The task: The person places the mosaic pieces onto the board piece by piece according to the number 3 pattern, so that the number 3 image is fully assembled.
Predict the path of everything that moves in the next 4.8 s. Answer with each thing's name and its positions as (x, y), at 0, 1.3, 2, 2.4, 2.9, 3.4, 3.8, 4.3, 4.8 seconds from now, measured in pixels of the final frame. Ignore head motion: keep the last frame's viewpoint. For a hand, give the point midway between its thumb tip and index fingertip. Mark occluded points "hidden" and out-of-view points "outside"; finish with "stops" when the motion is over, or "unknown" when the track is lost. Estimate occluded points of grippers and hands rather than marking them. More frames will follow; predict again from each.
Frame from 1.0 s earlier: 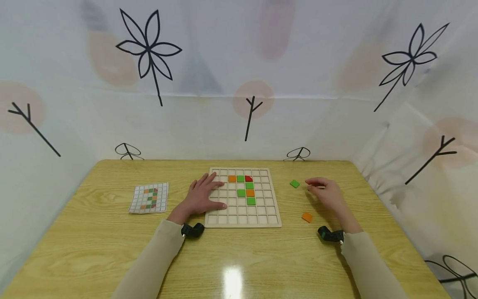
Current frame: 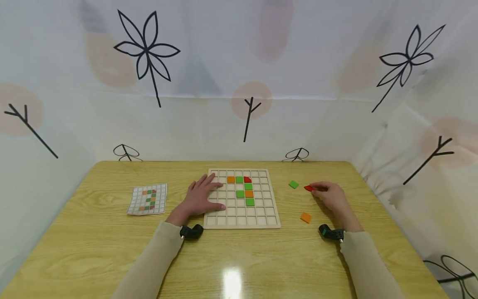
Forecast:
red quarter-circle mosaic tile: (309, 189) (313, 187) (313, 186) (302, 187) (279, 194) (262, 202) (254, 206) (252, 210) (250, 211)
right hand: (319, 189) (320, 190) (320, 187) (308, 187) (285, 195) (269, 204) (261, 208) (257, 210) (254, 211)

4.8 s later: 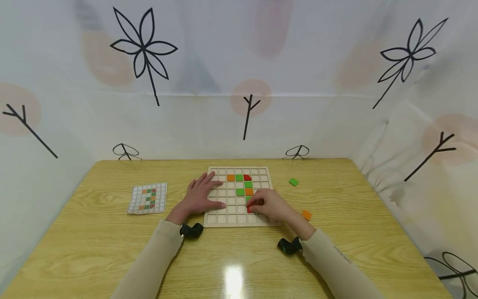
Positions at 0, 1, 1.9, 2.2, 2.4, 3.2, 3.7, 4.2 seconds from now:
right hand: (254, 209) (259, 202) (289, 181) (298, 177) (299, 178) (299, 182) stops

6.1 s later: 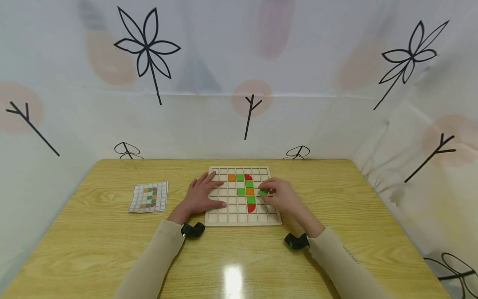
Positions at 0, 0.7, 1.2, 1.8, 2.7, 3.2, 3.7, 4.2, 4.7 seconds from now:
green square mosaic tile: (263, 193) (251, 202) (246, 207) stops
right hand: (267, 194) (255, 205) (250, 210) (248, 211) (247, 211) (247, 211) (249, 210) (260, 204) (285, 200)

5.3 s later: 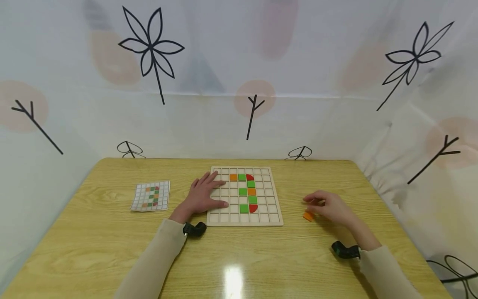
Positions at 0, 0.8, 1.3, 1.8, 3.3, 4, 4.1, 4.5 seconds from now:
right hand: (312, 205) (315, 212) (314, 215) (312, 217) (313, 215) (314, 213) (314, 212) (310, 211)

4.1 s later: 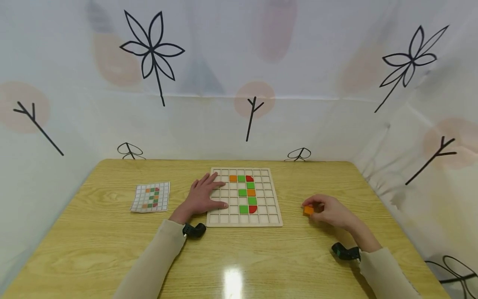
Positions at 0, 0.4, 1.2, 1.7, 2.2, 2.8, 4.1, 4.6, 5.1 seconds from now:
orange square mosaic tile: (308, 210) (304, 209) (282, 209) (267, 207) (253, 209) (240, 210) (235, 210) stops
right hand: (313, 213) (309, 212) (288, 211) (273, 209) (259, 211) (247, 213) (241, 212) stops

